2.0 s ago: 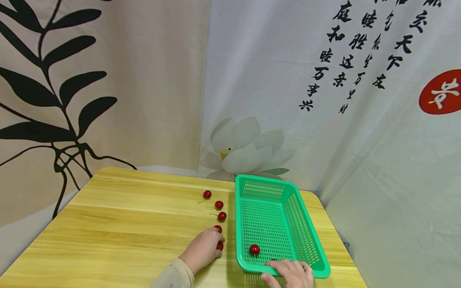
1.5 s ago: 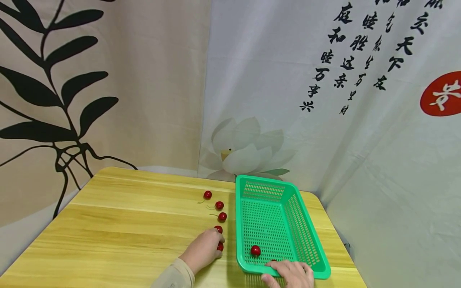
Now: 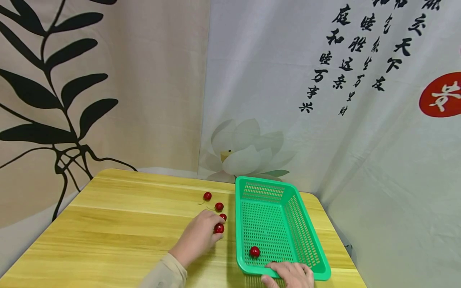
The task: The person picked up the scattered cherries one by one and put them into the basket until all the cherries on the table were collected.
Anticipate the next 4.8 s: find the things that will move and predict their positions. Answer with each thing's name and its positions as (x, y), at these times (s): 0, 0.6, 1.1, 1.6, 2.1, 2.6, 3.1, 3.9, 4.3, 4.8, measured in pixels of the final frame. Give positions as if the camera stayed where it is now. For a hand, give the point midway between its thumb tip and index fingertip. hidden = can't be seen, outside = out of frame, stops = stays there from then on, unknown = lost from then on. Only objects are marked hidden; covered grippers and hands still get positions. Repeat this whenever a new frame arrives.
red cherry: (219, 229) (225, 214) (234, 206) (249, 205) (261, 208) (266, 215) (268, 221) (268, 227) (268, 230) hidden
left hand: (221, 229) (227, 216) (236, 207) (250, 207) (263, 209) (267, 217) (269, 223) (268, 230) (267, 232) (265, 233)

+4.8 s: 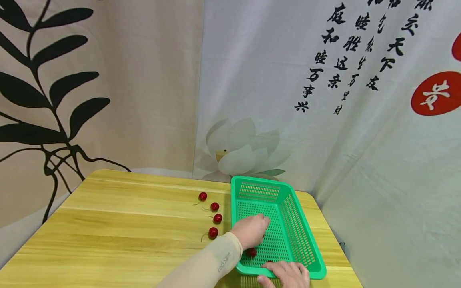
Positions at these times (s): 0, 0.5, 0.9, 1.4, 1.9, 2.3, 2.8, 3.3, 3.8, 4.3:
left hand: (262, 233) (258, 236) (256, 237) (254, 237) (254, 238) (255, 237) (260, 237) (264, 225) (243, 217) (211, 228)

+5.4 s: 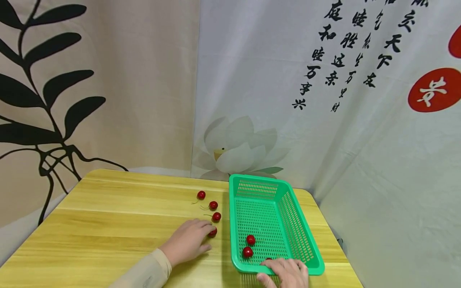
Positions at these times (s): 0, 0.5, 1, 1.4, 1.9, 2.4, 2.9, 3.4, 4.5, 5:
red cherry: (212, 232) (213, 234) (211, 236) (210, 237) (209, 237) (209, 237) (209, 234) (217, 227) (247, 219) (254, 210)
left hand: (211, 237) (213, 239) (206, 241) (206, 242) (206, 241) (207, 240) (210, 236) (220, 228) (250, 222) (257, 211)

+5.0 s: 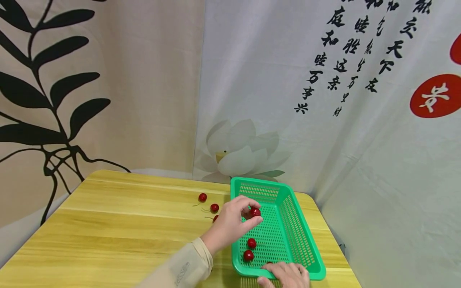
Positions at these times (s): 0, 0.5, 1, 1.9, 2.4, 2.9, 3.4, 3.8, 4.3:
red cherry: (255, 213) (260, 217) (263, 222) (262, 230) hidden hidden hidden hidden hidden
left hand: (259, 214) (263, 217) (266, 223) (261, 232) (258, 235) (255, 238) (254, 240) (251, 238) (250, 239)

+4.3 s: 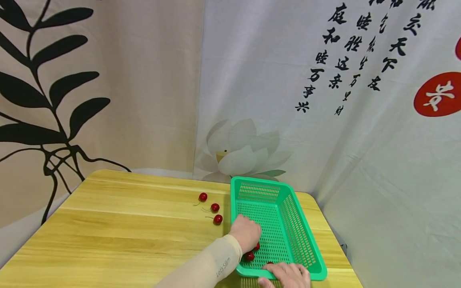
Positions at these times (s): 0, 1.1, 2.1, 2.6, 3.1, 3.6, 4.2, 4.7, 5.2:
left hand: (250, 239) (254, 241) (261, 236) (261, 227) (225, 203) (214, 212) (220, 220) (222, 223) (218, 224)

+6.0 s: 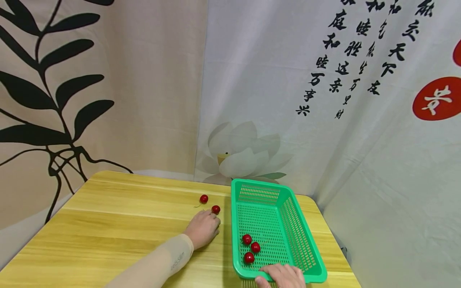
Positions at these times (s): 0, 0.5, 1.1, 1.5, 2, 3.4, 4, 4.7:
red cherry: hidden hidden (207, 224) (202, 215) (222, 208) (252, 210) (253, 216) (257, 222)
left hand: (215, 228) (213, 229) (208, 226) (207, 217) (226, 209) (253, 208) (255, 217) (258, 223)

